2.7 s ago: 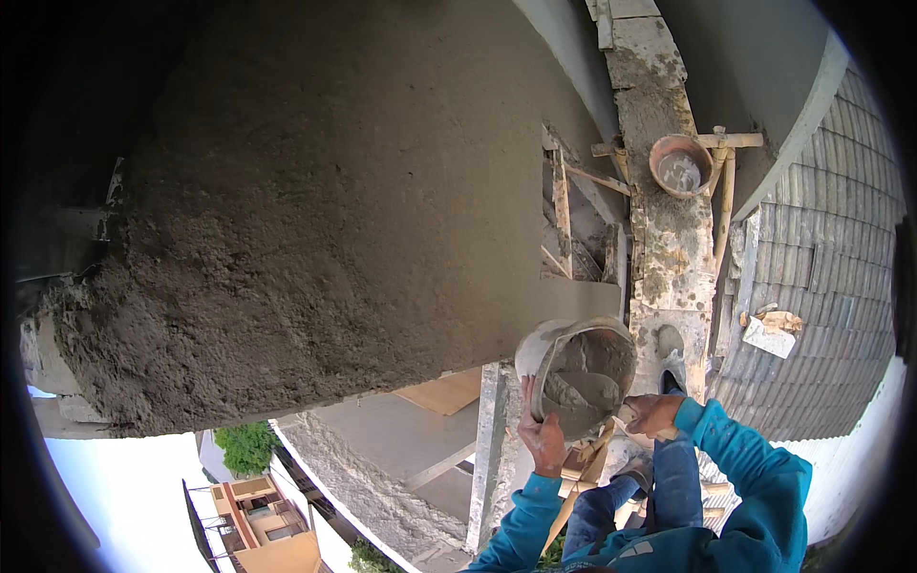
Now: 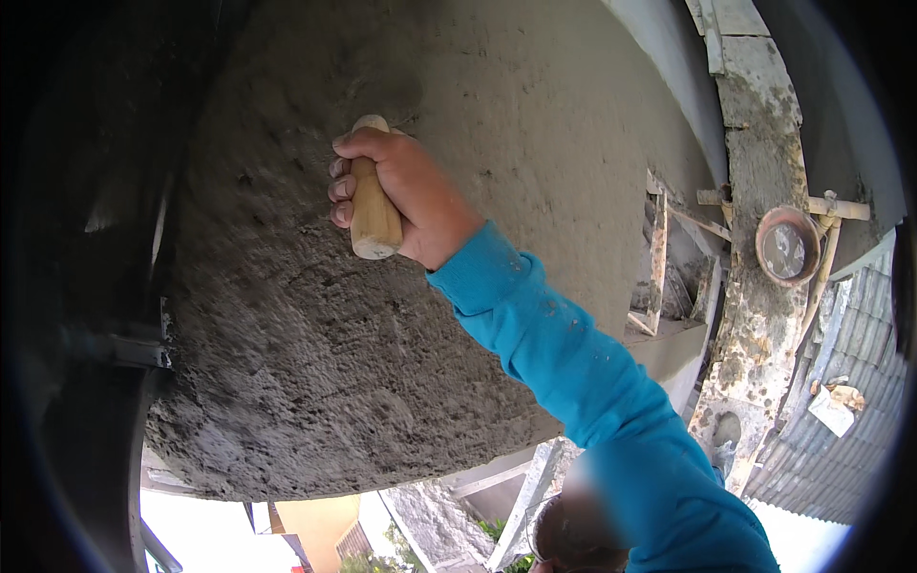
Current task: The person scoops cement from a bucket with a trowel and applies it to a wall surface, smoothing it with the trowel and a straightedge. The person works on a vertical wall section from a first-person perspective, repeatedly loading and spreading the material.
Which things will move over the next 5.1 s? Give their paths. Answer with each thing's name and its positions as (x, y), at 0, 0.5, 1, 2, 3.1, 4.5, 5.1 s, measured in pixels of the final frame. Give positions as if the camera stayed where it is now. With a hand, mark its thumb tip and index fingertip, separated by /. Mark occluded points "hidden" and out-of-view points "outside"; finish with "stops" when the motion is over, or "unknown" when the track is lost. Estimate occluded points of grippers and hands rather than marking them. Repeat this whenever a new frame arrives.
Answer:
grey cement bucket: hidden hidden (609, 495) (640, 443) (580, 532) (676, 493) (677, 497)
wooden-handled trowel: (372, 179) (559, 344) (651, 433) (651, 460) (424, 210) (674, 508) (685, 501)
right hand: (344, 143)/(351, 144) outside (692, 471)/(684, 450) (658, 506)/(665, 494) (446, 279)/(448, 241) (667, 531)/(679, 530) (686, 533)/(698, 525)

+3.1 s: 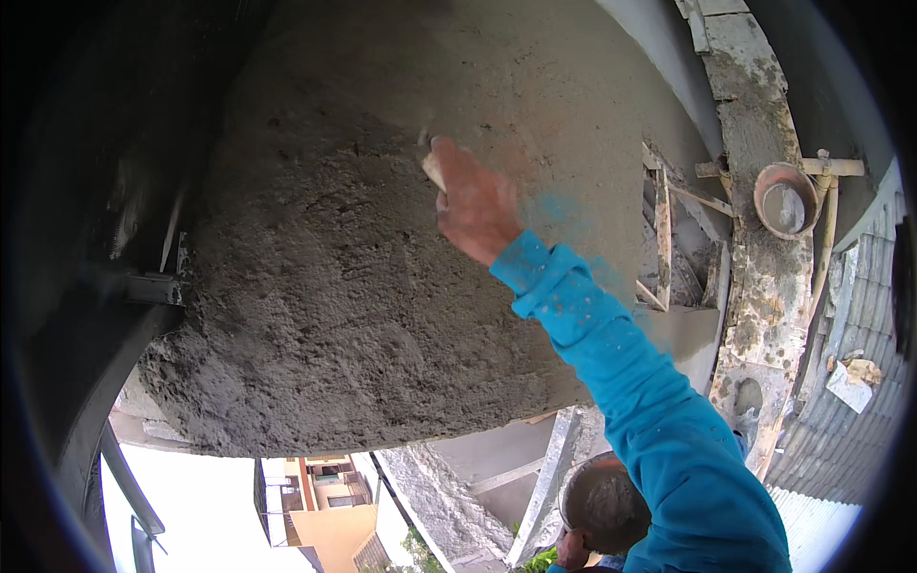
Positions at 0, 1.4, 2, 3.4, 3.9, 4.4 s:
grey cement bucket: (605, 504) (701, 469) stops
wooden-handled trowel: (431, 155) (701, 483) (711, 476) (711, 476) hidden hidden
left hand: (594, 535)/(594, 526) (689, 500)/(687, 497) (686, 502)/(669, 496) (540, 423)/(541, 415) (537, 437)/(535, 429) (513, 448)/(518, 448)
right hand: (452, 200)/(452, 158) (695, 508)/(707, 507) (714, 510)/(726, 502) (803, 449)/(807, 440) (832, 325)/(838, 306) (818, 209)/(835, 198)

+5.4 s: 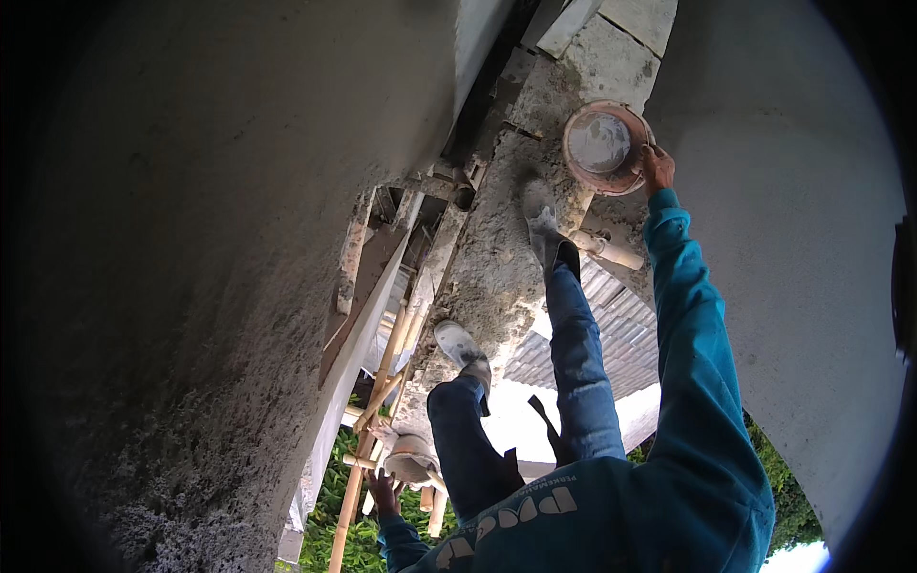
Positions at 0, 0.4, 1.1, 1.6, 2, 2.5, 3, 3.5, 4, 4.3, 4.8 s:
reddish water bucket: (608, 148) (612, 109) stops
long grey straightedge: (569, 26) (569, 26) (569, 26) (583, 7) (587, 16) (592, 75) (525, 216) (424, 353) (410, 387) (401, 352) (375, 340)
left hand: (389, 479)/(367, 469) (433, 334)/(408, 320) (547, 73)/(516, 56) (555, 70)/(534, 45) (533, 141)/(503, 111) (487, 438)/(445, 409) (416, 544)/(377, 542) (390, 486)/(407, 455) (396, 448)/(398, 428) (391, 420)/(395, 398) (370, 416)/(373, 393)
right hand: (641, 146)/(640, 146) (633, 106)/(642, 101) (553, 169)/(558, 152) (586, 153)/(590, 123) (567, 173)/(573, 154) (621, 54)/(614, 70) (551, 149)/(548, 147) (442, 318)/(453, 299) (473, 250)/(471, 230) (466, 148)/(464, 139) (452, 140)/(443, 99)

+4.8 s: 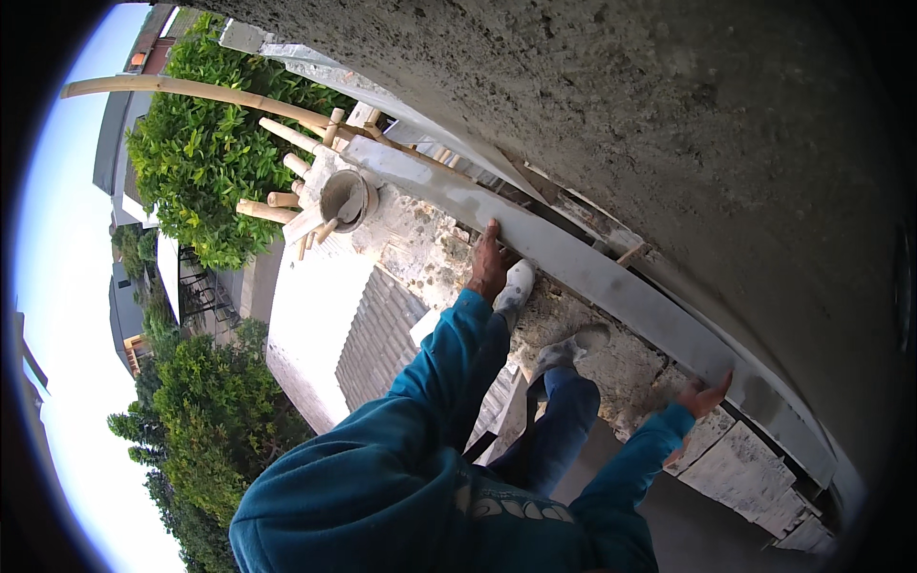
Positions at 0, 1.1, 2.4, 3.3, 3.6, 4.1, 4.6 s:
long grey straightedge: (609, 286) (596, 217) (557, 178) (614, 245) (605, 234) (546, 182) (549, 179)
left hand: (491, 222)/(506, 224) (523, 177)/(527, 177) (476, 138)/(482, 134) (453, 135)/(458, 126) (441, 125)/(447, 115) (453, 128)/(461, 124) (454, 131)/(463, 127)
right hand: (709, 371)/(729, 369) (709, 306)/(713, 297) (703, 287)/(713, 278) (686, 284)/(692, 281) (694, 285)/(704, 281) (697, 296)/(713, 292) (710, 305)/(719, 299)

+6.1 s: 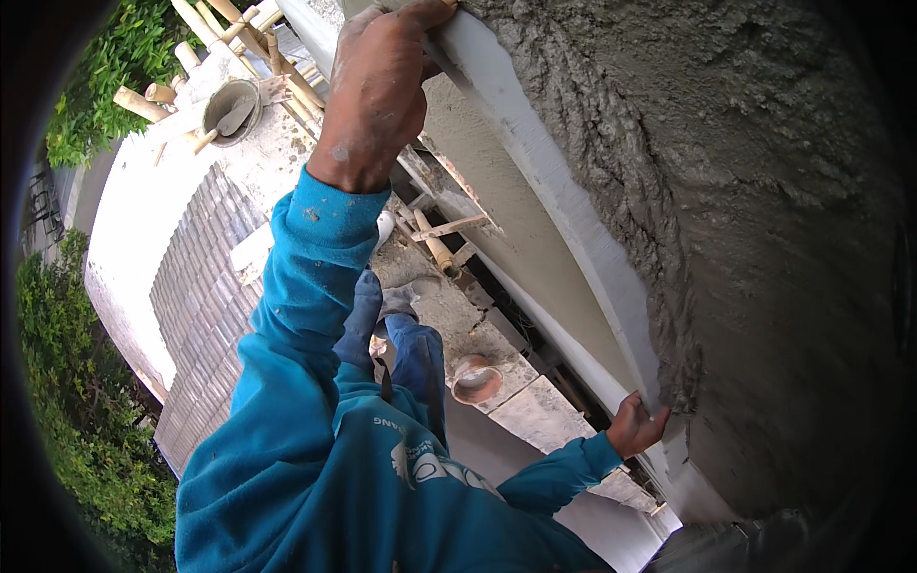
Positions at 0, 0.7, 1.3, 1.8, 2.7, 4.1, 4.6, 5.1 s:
long grey straightedge: (573, 215) (689, 168) (784, 207) (860, 316) (762, 279) (349, 224) (327, 200) (360, 229)
right hand: (663, 403)/(669, 390) (714, 444)/(718, 426) (733, 467)/(738, 448) (741, 470)/(760, 462) (717, 506)/(723, 491) (457, 372)/(457, 349) (421, 341)/(430, 323) (438, 380)/(446, 358)

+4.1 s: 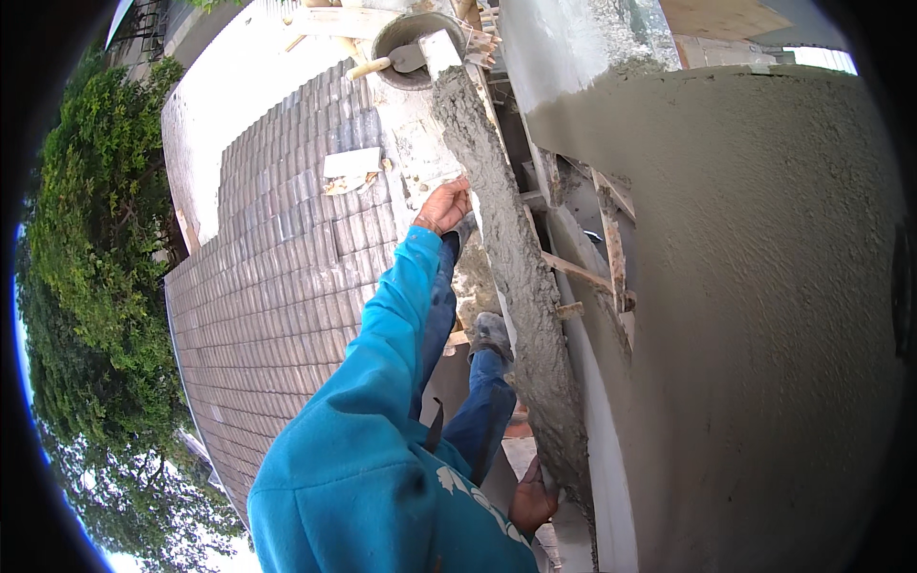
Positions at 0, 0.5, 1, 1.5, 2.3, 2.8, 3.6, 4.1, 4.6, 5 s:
wooden-handled trowel: (397, 60) (397, 60) (403, 67) (376, 88) (415, 88) (388, 52) (595, 531) (595, 480) (450, 108) (380, 64)
long grey straightedge: (527, 294) (517, 254) (517, 274) (527, 284) (540, 290) (546, 315) (600, 404) (583, 382) (565, 339) (569, 323)
left hand: (466, 182)/(473, 174) (455, 153)/(467, 156) (377, 82)/(370, 76) (354, 131)/(341, 125) (364, 161)/(383, 123) (362, 130)/(351, 106) (471, 472)/(472, 462) (499, 448)/(516, 432) (422, 161)/(414, 136) (379, 108)/(365, 104)
right hand: (558, 485)/(562, 458) (555, 465)/(562, 441) (557, 508)/(564, 482) (541, 509)/(565, 483) (559, 504)/(547, 485) (569, 496)/(585, 459) (569, 491)/(587, 432) (591, 494)/(604, 442) (600, 494)/(610, 443) (613, 534)/(636, 489)

